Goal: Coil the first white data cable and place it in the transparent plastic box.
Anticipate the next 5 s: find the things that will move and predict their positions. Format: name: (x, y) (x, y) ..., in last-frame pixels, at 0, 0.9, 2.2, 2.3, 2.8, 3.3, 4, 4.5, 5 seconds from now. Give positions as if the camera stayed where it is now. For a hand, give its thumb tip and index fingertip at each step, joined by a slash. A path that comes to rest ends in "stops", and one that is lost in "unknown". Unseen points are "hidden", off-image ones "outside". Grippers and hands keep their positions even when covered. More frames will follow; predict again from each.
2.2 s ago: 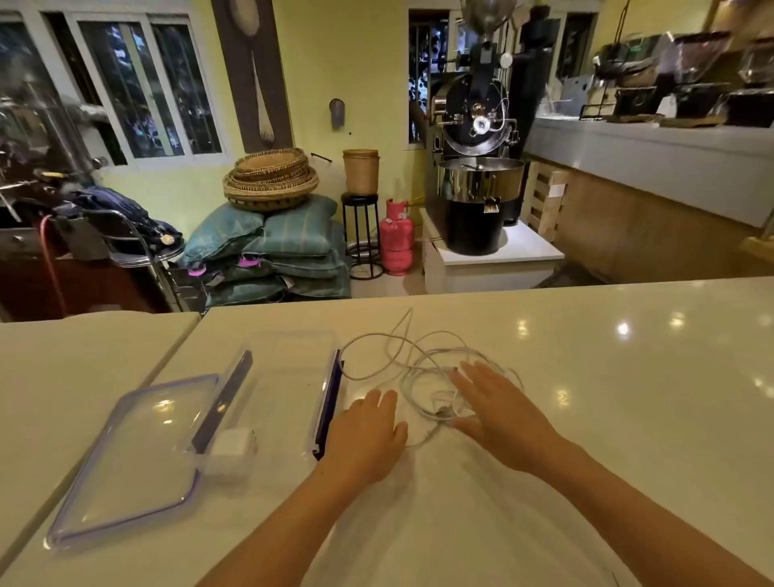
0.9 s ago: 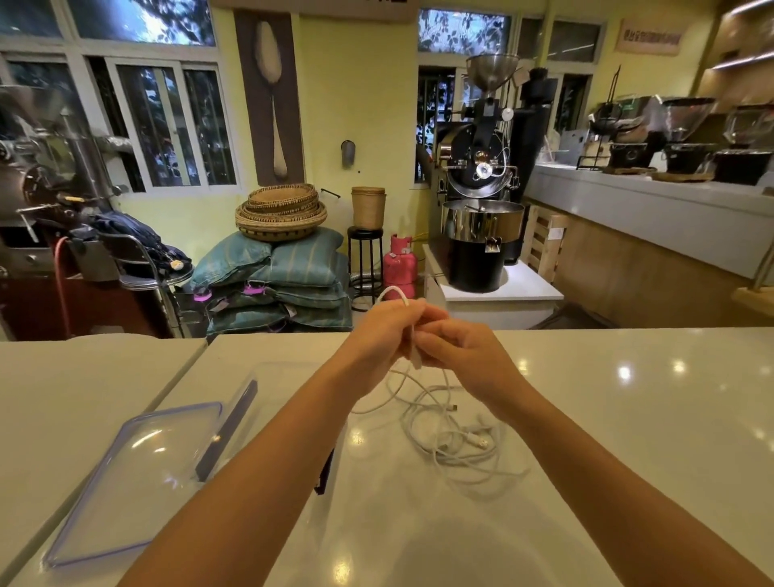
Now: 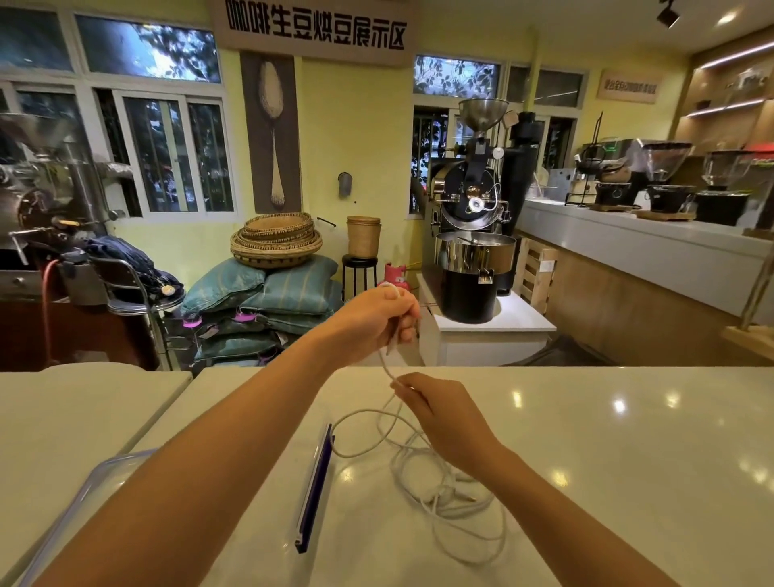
white data cable: (391, 351) (447, 323) (440, 313) (439, 323) (406, 327) (405, 348) (436, 347) (422, 356) (422, 335)
left hand: (413, 299)/(421, 318) (457, 323)/(472, 355) (449, 312)/(449, 349) (449, 295)/(452, 331) (423, 271)/(430, 311) (421, 338)/(411, 359) (451, 356)/(442, 383) (448, 337)/(442, 364) (435, 300)/(435, 325)
right hand: (394, 377)/(385, 379) (435, 289)/(446, 299) (433, 293)/(443, 293) (432, 286)/(432, 300) (396, 368)/(375, 366) (438, 381)/(426, 374) (462, 315)/(427, 299) (436, 326)/(421, 321) (428, 349)/(429, 365)

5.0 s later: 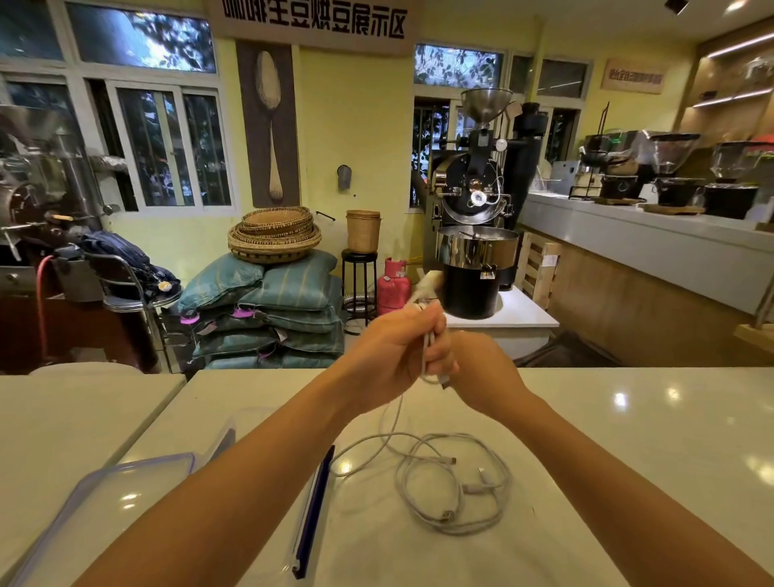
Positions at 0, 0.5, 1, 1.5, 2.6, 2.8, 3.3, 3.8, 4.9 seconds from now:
white data cable: (428, 343) (412, 313) (366, 294) (435, 381) (403, 389) (426, 384) (419, 381) (418, 371) (419, 370)
left hand: (444, 306)/(443, 334) (410, 254)/(437, 267) (383, 274)/(395, 292) (439, 375)/(433, 420) (429, 361)/(428, 396) (430, 349)/(437, 393) (437, 333)/(427, 366) (405, 325)/(409, 364) (410, 321)/(411, 361)
right hand: (434, 356)/(434, 372) (417, 392)/(398, 355) (422, 410)/(425, 415) (489, 278)/(478, 274) (410, 365)/(410, 387) (431, 336)/(436, 358) (424, 345)/(423, 368) (433, 342)/(426, 353) (420, 359)/(406, 352)

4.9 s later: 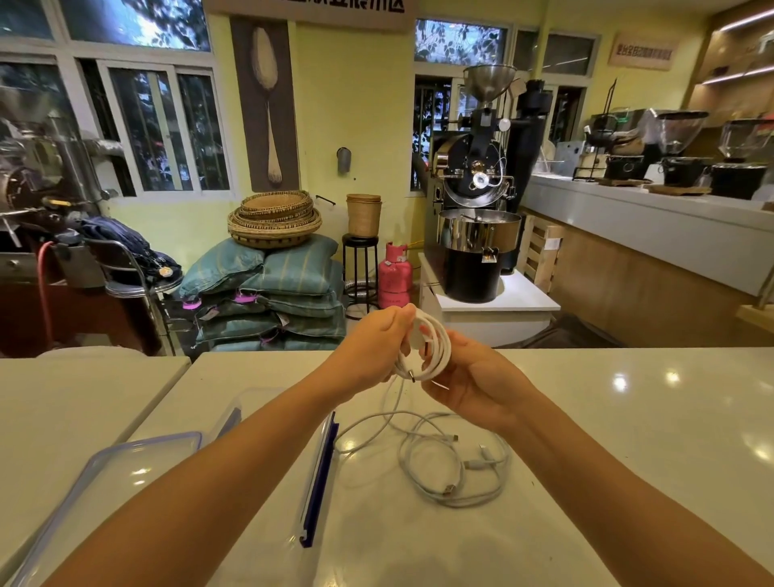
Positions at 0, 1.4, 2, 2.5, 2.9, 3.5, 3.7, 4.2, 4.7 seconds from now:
white data cable: (422, 347) (335, 364) (266, 391) (251, 407) (261, 433) (265, 435) (263, 439) stops
left hand: (413, 299)/(414, 338) (335, 332)/(339, 339) (270, 355)/(271, 357) (260, 388)/(260, 377) (263, 418)/(267, 410) (259, 438)/(265, 417) (256, 436)/(258, 422) (261, 440)/(259, 431) (251, 423)/(255, 417)
right hand: (423, 336)/(409, 329) (347, 349)/(344, 351) (282, 375)/(274, 384) (268, 391)/(261, 404) (286, 417)/(278, 428) (282, 437)/(271, 445) (279, 449)/(274, 440) (274, 446)/(276, 434) (265, 442)/(269, 431)

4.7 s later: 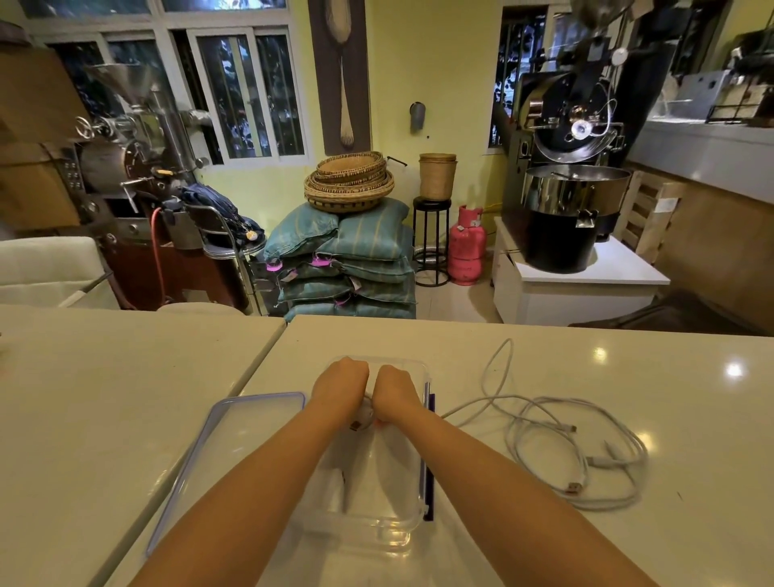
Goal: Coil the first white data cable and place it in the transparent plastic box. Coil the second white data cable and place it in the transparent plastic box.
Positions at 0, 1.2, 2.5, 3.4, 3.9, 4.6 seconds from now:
grayish-white data cable: (508, 403) (528, 408) outside outside outside (683, 301)
left hand: (352, 390)/(354, 384) (557, 447)/(558, 455) outside (631, 298)/(668, 334) (749, 228)/outside (599, 287)/(601, 335)
right hand: (367, 411)/(374, 402) (565, 442)/(570, 426) (630, 291)/(611, 264) (705, 216)/(725, 214) (601, 242)/(607, 266) (626, 274)/(628, 280)

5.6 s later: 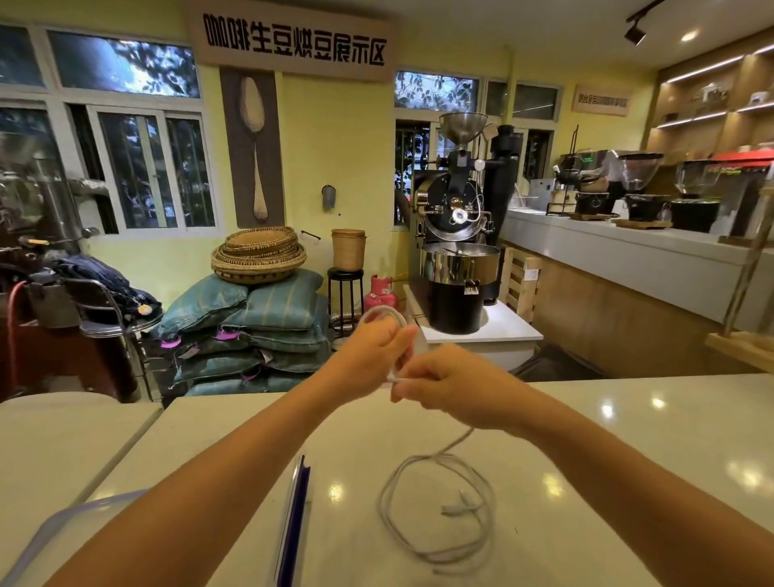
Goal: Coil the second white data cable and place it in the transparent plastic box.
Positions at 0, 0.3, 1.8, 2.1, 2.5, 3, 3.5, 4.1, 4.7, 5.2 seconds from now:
grayish-white data cable: (389, 345) (421, 374) (410, 384) (390, 354) (383, 368) (409, 399) (417, 379) (406, 380) (390, 383) (379, 380)
left hand: (412, 318)/(413, 351) (434, 341)/(431, 395) (445, 338)/(434, 376) (413, 323)/(419, 355) (406, 347)/(406, 380) (442, 417)/(428, 424) (430, 352)/(437, 380) (415, 350)/(419, 357) (382, 365)/(376, 370) (373, 357)/(366, 373)
right hand: (384, 377)/(376, 389) (415, 352)/(435, 349) (404, 340)/(402, 360) (369, 408)/(350, 410) (409, 378)/(399, 392) (411, 357)/(398, 375) (437, 310)/(431, 338) (428, 317)/(419, 338) (395, 346)/(380, 365) (380, 375)/(367, 347)

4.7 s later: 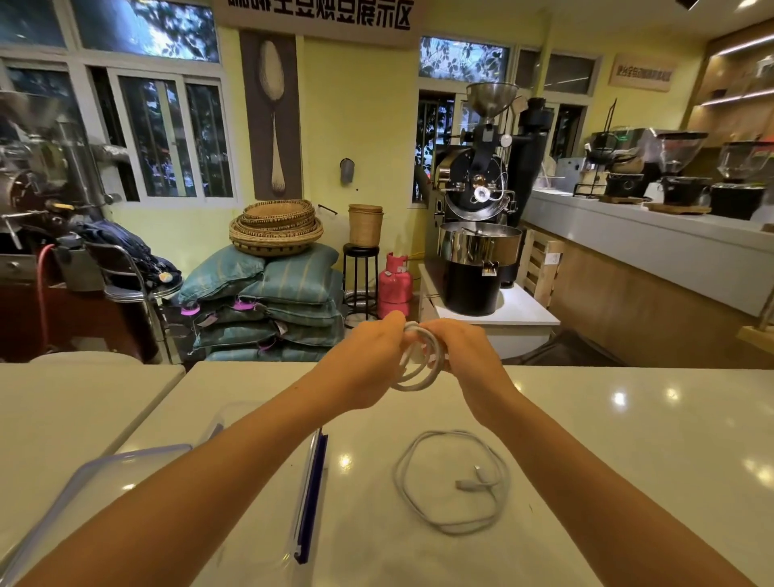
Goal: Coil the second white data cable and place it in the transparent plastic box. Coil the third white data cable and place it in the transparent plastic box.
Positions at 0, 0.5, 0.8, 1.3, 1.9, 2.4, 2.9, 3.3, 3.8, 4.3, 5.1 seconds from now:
grayish-white data cable: (415, 357) (404, 353) (402, 356) (402, 357) (402, 350) (401, 354) (383, 359) (343, 389) (270, 436) (289, 457) (289, 454)
left hand: (407, 338)/(401, 343) (398, 330)/(390, 346) (392, 335)/(390, 345) (401, 325)/(397, 350) (398, 321)/(391, 342) (390, 341)/(386, 342) (384, 327)/(379, 351) (348, 360)/(345, 369) (265, 412)/(256, 423) (283, 444)/(272, 441) (290, 432)/(279, 436)
right hand: (422, 319)/(406, 338) (405, 348)/(394, 319) (403, 343)/(387, 332) (410, 343)/(396, 331) (408, 339)/(398, 319) (404, 351)/(396, 327) (392, 346)/(387, 341) (355, 374)/(349, 378) (277, 417)/(277, 415) (295, 424)/(296, 416) (387, 389)/(377, 382)

